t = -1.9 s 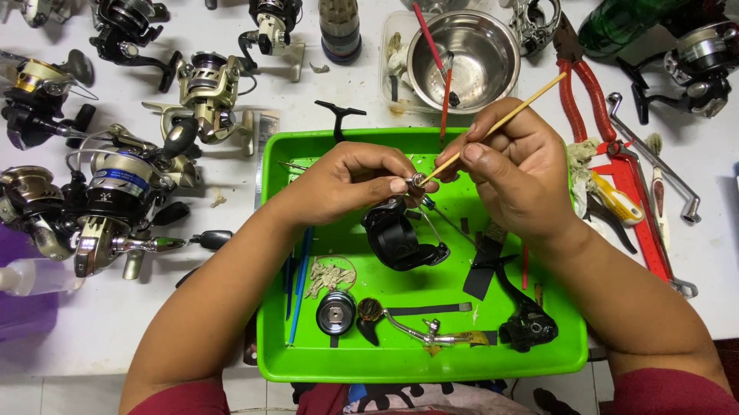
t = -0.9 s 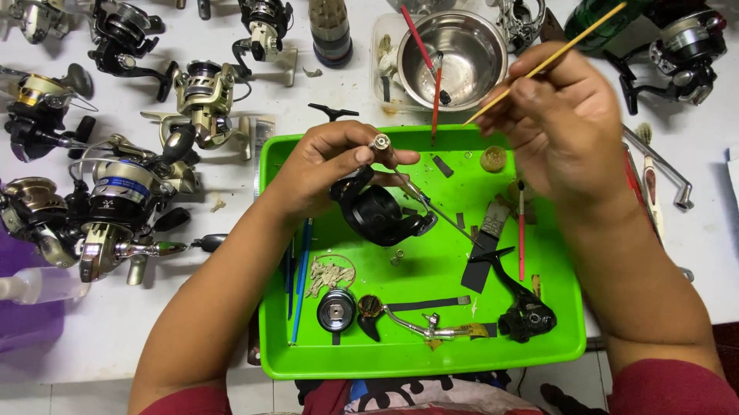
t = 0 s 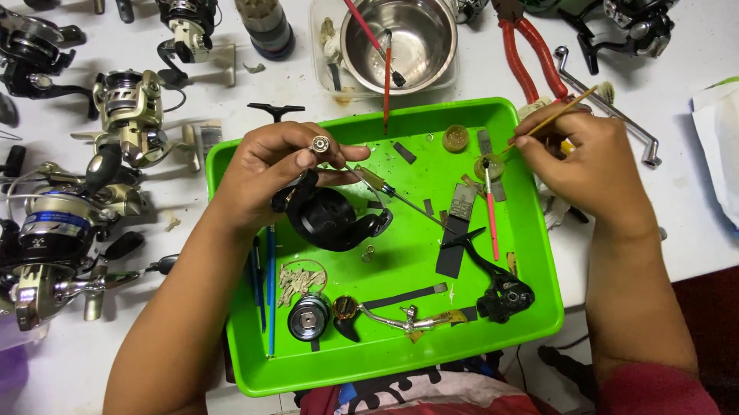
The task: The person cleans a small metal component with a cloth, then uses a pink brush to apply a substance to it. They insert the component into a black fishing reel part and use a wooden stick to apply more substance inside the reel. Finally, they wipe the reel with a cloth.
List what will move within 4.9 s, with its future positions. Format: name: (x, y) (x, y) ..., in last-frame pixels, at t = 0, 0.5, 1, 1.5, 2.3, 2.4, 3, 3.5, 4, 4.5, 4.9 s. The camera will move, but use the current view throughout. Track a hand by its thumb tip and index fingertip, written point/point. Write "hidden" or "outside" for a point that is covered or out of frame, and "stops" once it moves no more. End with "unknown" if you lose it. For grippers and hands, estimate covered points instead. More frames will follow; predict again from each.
black reel rotor with bail wire: (327, 216) (327, 216) (328, 215) (329, 216) (337, 213) (341, 208) (352, 196) stops
thin wooden stick: (550, 119) (532, 125) (531, 129) (540, 121) (481, 39) (477, 37) (458, 50) (444, 69) (442, 84) (443, 103) (442, 105)
left hand: (310, 156)/(325, 159) (311, 158)/(326, 160) (312, 157)/(324, 160) (313, 157)/(326, 160) (327, 158)/(340, 158) (327, 153)/(345, 147) (341, 140)/(359, 136) stops
right hand: (522, 139)/(517, 135) (502, 151)/(499, 142) (504, 147)/(502, 142) (513, 144)/(512, 133) (406, 89)/(429, 66) (407, 84)/(429, 63) (402, 91)/(416, 72) (391, 104)/(405, 89) (391, 112)/(407, 95) (392, 120)/(408, 108) (391, 121)/(410, 110)

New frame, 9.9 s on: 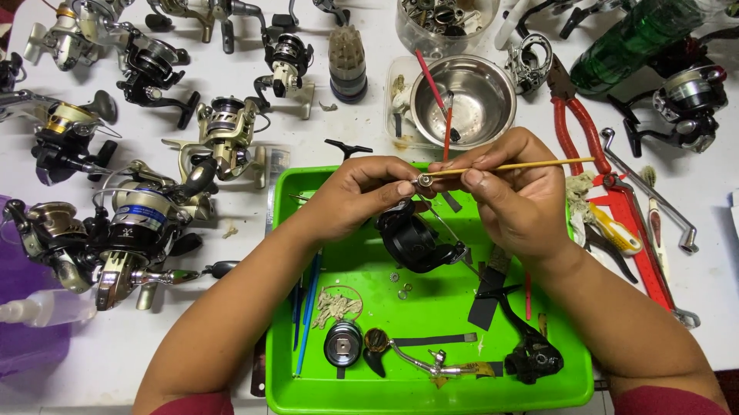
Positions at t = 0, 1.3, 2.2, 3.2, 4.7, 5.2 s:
black reel rotor with bail wire: (410, 241) (411, 239) (408, 229) (399, 224) (393, 221) (412, 241)
thin wooden stick: (509, 167) (512, 167) (696, 144) (518, 283) (470, 128) (470, 128)
left hand: (410, 189)/(422, 189) (409, 188)/(420, 188) (402, 178)/(410, 176) (390, 170)/(394, 170) (390, 168)/(398, 164) (414, 193)/(425, 194)
right hand: (470, 177)/(484, 169) (469, 179)/(484, 170) (653, 138)/(648, 126) (500, 267)/(489, 265) unknown

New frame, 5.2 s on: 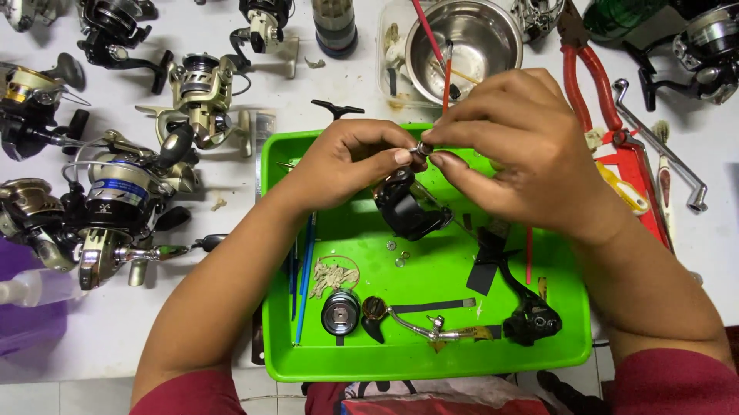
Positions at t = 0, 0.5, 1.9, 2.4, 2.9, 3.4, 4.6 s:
black reel rotor with bail wire: (408, 207) (406, 185) (407, 187) stops

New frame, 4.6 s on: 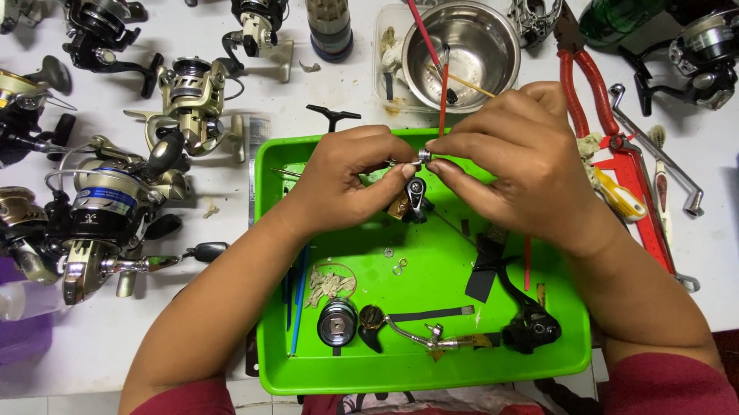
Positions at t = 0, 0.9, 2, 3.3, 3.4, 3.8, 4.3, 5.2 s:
black reel rotor with bail wire: (409, 197) (410, 200) (408, 202) (414, 177) (421, 157) (441, 131) (455, 133) (425, 113)
left hand: (411, 168)/(409, 168) (413, 170)/(411, 172) (414, 173)/(413, 175) (411, 160)/(411, 157) (407, 154)/(406, 150) (397, 147)/(409, 141) (399, 150)/(423, 131) (397, 148)/(401, 119)
right hand: (427, 158)/(434, 148) (429, 161)/(440, 151) (426, 170)/(440, 156) (446, 144)/(448, 106) (449, 138)/(440, 91) (450, 134)/(457, 69) (471, 126)/(484, 73) (482, 102)/(504, 55)

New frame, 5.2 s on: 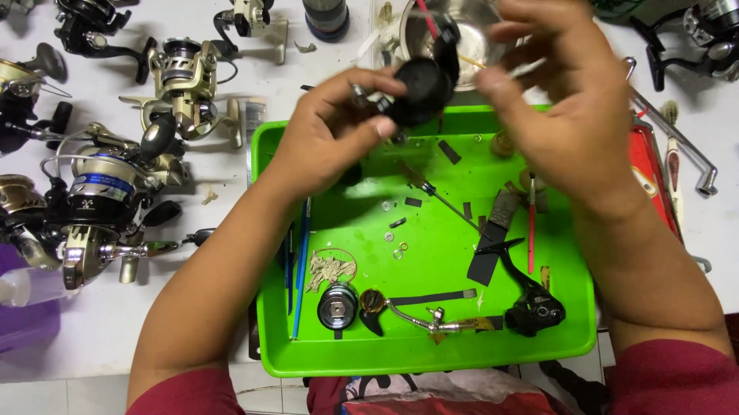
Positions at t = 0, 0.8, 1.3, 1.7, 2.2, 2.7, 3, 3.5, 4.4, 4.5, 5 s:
black reel rotor with bail wire: (420, 88) (369, 54) (367, 56) (370, 45) (369, 39) (363, 32) (364, 32) (351, 32) (360, 28) (363, 28) (367, 31)
crumpled stained cloth: (593, 128) (593, 128) (593, 128) (593, 128) (593, 128) (593, 128) (593, 128) (583, 142) (538, 80) (528, 83) (514, 93)
left hand: (392, 126)/(396, 94) (351, 78)/(351, 46) (346, 76)/(349, 43) (346, 72)/(346, 37) (344, 75)/(343, 39) (339, 72)/(338, 37) (335, 75)/(329, 39) (324, 82)/(311, 51) (333, 79)/(326, 47) (338, 77)/(334, 48) (341, 76)/(338, 47)
right hand: (481, 74)/(502, 22) (365, 235)/(378, 229) (403, 204)/(406, 203) (404, 205)/(406, 206) (403, 204)/(405, 205) (422, 220)/(408, 209) (620, 129)/(609, 120) (598, 124)/(591, 126) (573, 79)/(571, 71) (553, 77)/(554, 68) (539, 92)/(533, 85)

